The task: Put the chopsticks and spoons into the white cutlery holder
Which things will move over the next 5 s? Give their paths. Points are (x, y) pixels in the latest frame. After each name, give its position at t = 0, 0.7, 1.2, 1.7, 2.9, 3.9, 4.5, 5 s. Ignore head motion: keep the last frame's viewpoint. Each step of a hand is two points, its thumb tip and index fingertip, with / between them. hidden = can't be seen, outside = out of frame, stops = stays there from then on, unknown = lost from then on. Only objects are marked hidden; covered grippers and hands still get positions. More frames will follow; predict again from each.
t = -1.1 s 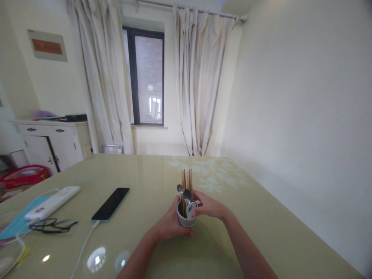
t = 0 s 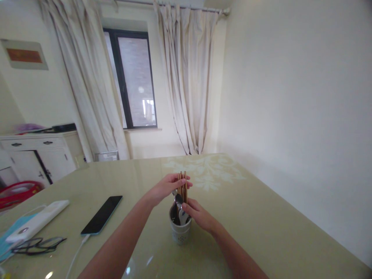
bunch of wooden chopsticks: (183, 194) (182, 182) (145, 167) (146, 221) (151, 220) stops
large metal spoon: (179, 201) (179, 201) (179, 201) (179, 201) (183, 201) (137, 188) (142, 203) (140, 208)
small metal spoon: (175, 196) (175, 196) (175, 196) (175, 196) hidden (134, 186) (143, 198) (140, 203)
left hand: (188, 178)/(190, 179) (185, 156)/(185, 161) (140, 142)/(142, 141) (162, 191)/(156, 193) (185, 206)/(184, 198) (140, 177)/(139, 180) (140, 202)/(144, 203) (150, 195)/(152, 193)
right hand: (182, 204)/(174, 205) (181, 206)/(175, 209) (181, 204)/(176, 208) (180, 205)/(176, 211) (182, 201)/(179, 210) (180, 200)/(180, 212) (180, 200)/(181, 212) (179, 226)/(173, 200)

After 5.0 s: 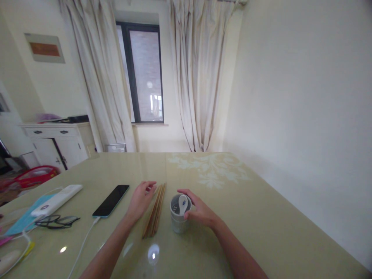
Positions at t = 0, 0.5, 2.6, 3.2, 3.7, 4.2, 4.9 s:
white cutlery holder: (180, 215) (180, 216) (164, 194) (164, 194) (165, 193) (189, 198) (199, 210)
bunch of wooden chopsticks: (155, 211) (155, 211) (146, 209) (150, 206) (152, 201) (176, 207) (187, 196)
large metal spoon: (156, 197) (172, 203) stops
small metal spoon: (146, 193) (142, 199) hidden hidden hidden (176, 191) (180, 192)
white ceramic spoon: (183, 204) (183, 203) (145, 194) (144, 191) (148, 189) (170, 194) (172, 194)
left hand: (155, 186)/(156, 185) (179, 193)/(183, 196) (144, 192)/(144, 193) (148, 184)/(148, 189) (155, 201)/(154, 189) (177, 211)/(177, 195) (182, 203)/(183, 204)
right hand: (182, 217)/(177, 193) (177, 228)/(175, 204) (187, 203)/(188, 196) (192, 193)/(197, 201) (158, 205)/(166, 185) (184, 214)/(185, 192) (197, 228)/(192, 198)

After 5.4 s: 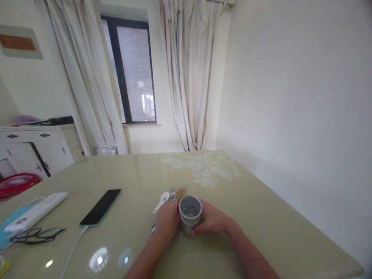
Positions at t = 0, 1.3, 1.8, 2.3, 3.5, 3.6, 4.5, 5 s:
white cutlery holder: (190, 215) (189, 213) (192, 218) (195, 218) (189, 211) (187, 209) (175, 214) (181, 191)
wooden chopstick: hidden (201, 273) (205, 273) hidden (185, 184) (184, 182) (181, 184) (185, 170)
right hand: (192, 239)/(182, 206) (139, 278)/(149, 244) outside outside (183, 172)/(181, 178) (183, 171)/(181, 177) (179, 186)/(175, 191) (183, 166)/(183, 172)

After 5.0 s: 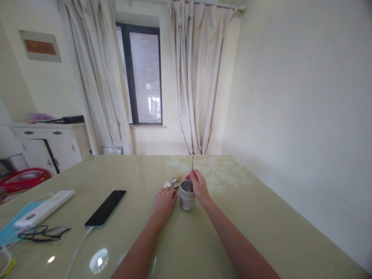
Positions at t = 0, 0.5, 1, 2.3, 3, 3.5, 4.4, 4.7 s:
wooden chopstick: hidden hidden hidden (175, 184) (199, 169) (194, 176) stops
wooden chopstick: hidden hidden hidden hidden hidden hidden (186, 170) (197, 166)
left hand: (175, 194)/(175, 194) (175, 196)/(173, 198) (175, 198)/(173, 201) (175, 184)/(174, 191) (178, 179)/(177, 184) (174, 194)/(172, 196) (187, 172)/(185, 173) (178, 174)/(179, 180)
right hand: (190, 171)/(189, 176) (187, 174)/(185, 177) (188, 175)/(188, 179) (191, 169)/(193, 167) (203, 158)/(203, 160) (196, 169)/(195, 175) (194, 162)/(192, 166) (204, 155)/(201, 156)

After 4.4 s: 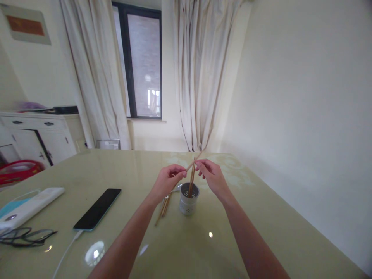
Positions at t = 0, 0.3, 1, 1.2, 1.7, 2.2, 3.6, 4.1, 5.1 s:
wooden chopstick: (187, 170) (200, 166) (197, 177) (196, 179) (194, 178) (193, 178) hidden hidden hidden
wooden chopstick: hidden hidden hidden hidden hidden (171, 186) (197, 177) stops
large metal spoon: (175, 190) (175, 190) (173, 182) (167, 182) stops
left hand: (188, 173)/(186, 173) (178, 173)/(179, 179) (170, 185)/(168, 190) (164, 185)/(163, 189) (172, 191)/(173, 190) (175, 179)/(171, 186) (169, 192)/(167, 193) (171, 192)/(169, 192) (171, 194)/(168, 194)
right hand: (197, 162)/(194, 166) (208, 154)/(204, 156) (197, 170)/(196, 176) (195, 173)/(194, 178) (194, 173)/(194, 178) (200, 164)/(200, 170) (199, 170)/(199, 178) stops

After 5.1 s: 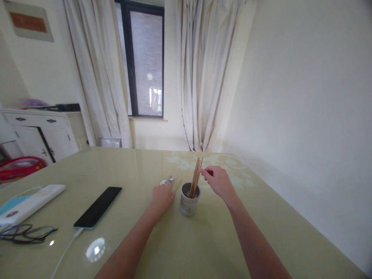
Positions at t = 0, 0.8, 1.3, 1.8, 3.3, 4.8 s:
wooden chopstick: hidden (201, 170) (204, 178) (203, 177) hidden hidden
large metal spoon: (166, 183) hidden hidden hidden (166, 185) (204, 177)
left hand: (172, 193)/(169, 194) (187, 172)/(188, 176) (168, 190)/(168, 191) (168, 191)/(168, 192) (165, 188)/(163, 190) (165, 189)/(164, 190)
right hand: (201, 169)/(203, 179) (206, 157)/(203, 160) (203, 170)/(202, 168) (203, 169)/(202, 175) (205, 167)/(204, 170) (214, 164)/(211, 162)

